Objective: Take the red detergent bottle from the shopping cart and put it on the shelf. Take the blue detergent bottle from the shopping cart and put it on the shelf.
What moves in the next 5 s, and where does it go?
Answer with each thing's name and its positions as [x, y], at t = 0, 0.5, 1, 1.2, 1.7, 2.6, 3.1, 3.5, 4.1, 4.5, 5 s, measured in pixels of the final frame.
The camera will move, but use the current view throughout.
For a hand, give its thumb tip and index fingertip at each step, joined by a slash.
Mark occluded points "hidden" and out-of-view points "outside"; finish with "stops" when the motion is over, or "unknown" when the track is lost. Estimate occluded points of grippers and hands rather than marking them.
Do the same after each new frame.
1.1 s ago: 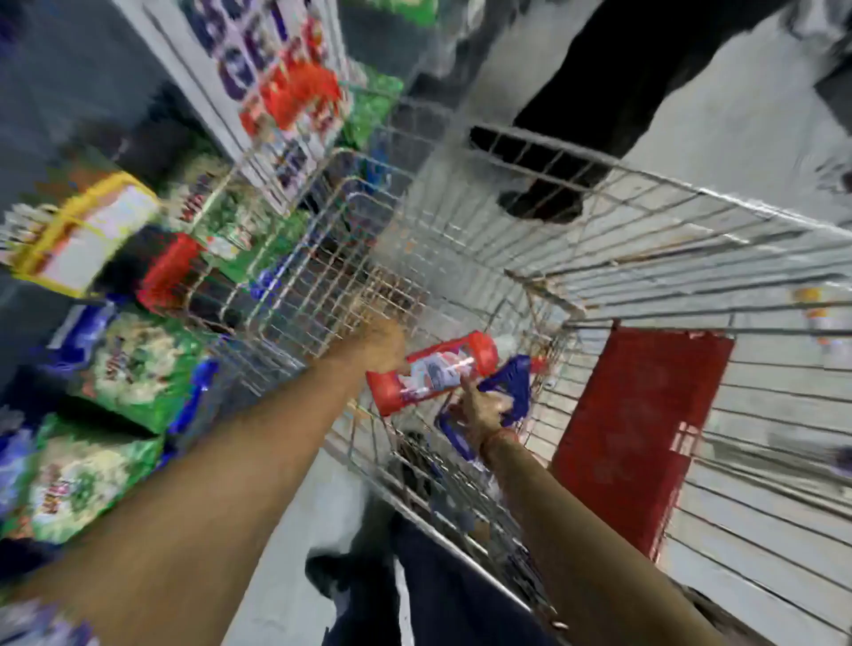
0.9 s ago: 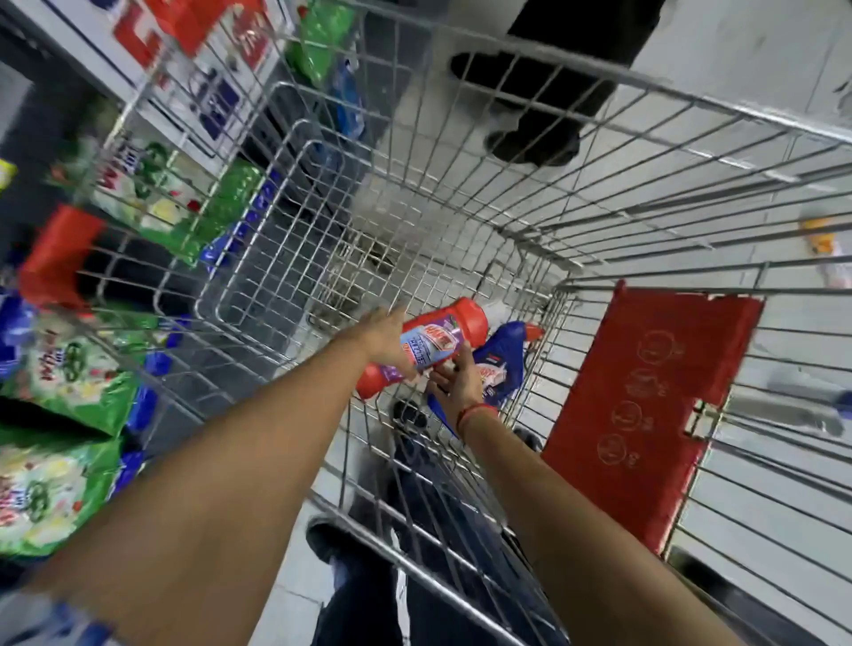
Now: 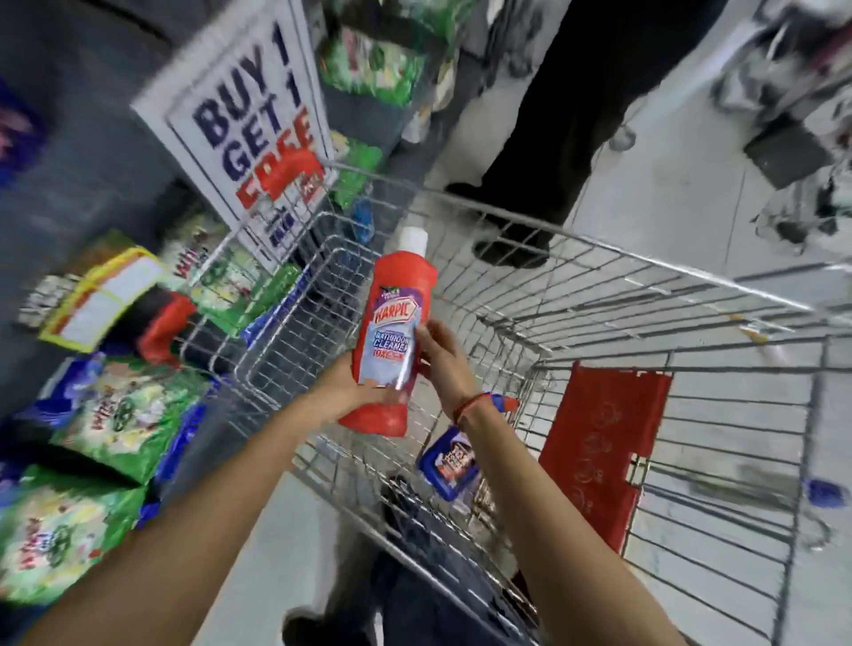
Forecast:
red Harpic bottle with white cap: [393, 336] outside hidden hidden hidden hidden hidden hidden hidden hidden hidden
blue Harpic bottle with orange cap: [459, 453] [459, 453] [459, 453] [459, 453] [459, 453] [459, 453] [459, 453] [470, 443] [460, 376] [329, 249] outside
left hand: [420, 399]/[401, 365] [25, 536]/outside unknown
right hand: [415, 327]/[405, 322] outside unknown

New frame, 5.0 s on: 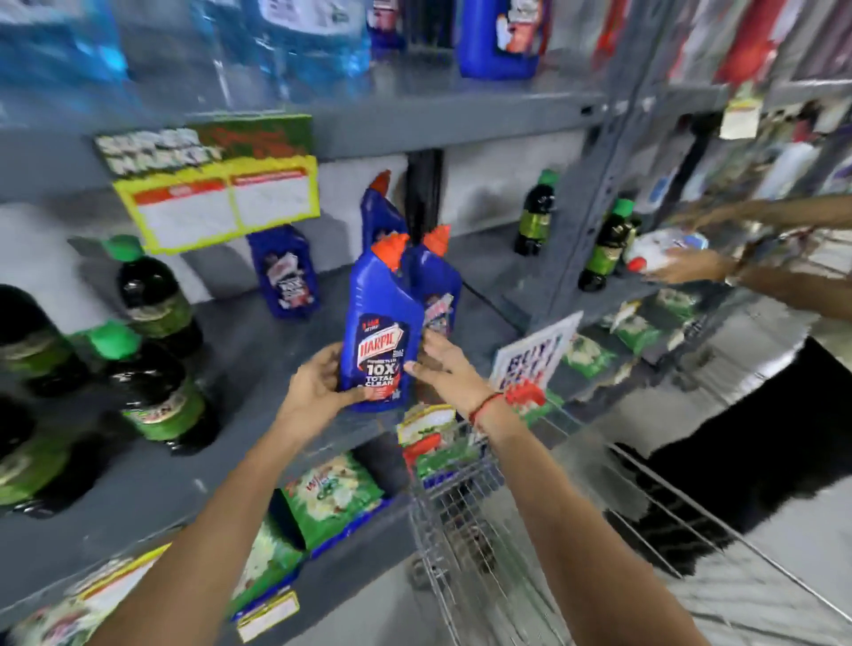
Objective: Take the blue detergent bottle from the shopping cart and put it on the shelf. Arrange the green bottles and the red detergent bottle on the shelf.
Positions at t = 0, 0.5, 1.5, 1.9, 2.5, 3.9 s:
blue Harpic bottle with orange cap: [381, 330] [330, 337] [327, 340] [331, 337] [353, 343] [353, 343]
blue Harpic bottle with orange cap: [434, 286] [434, 286] [432, 297] [430, 296] [419, 298] hidden
left hand: [367, 399]/[360, 357] [324, 391]/[306, 358] [338, 394]/[324, 371] [339, 393]/[321, 369] [76, 494]/[4, 502] outside
right hand: [409, 371]/[409, 336] [356, 353]/[350, 326] [401, 344]/[450, 312] [398, 349]/[450, 317] [194, 459]/[238, 401] outside

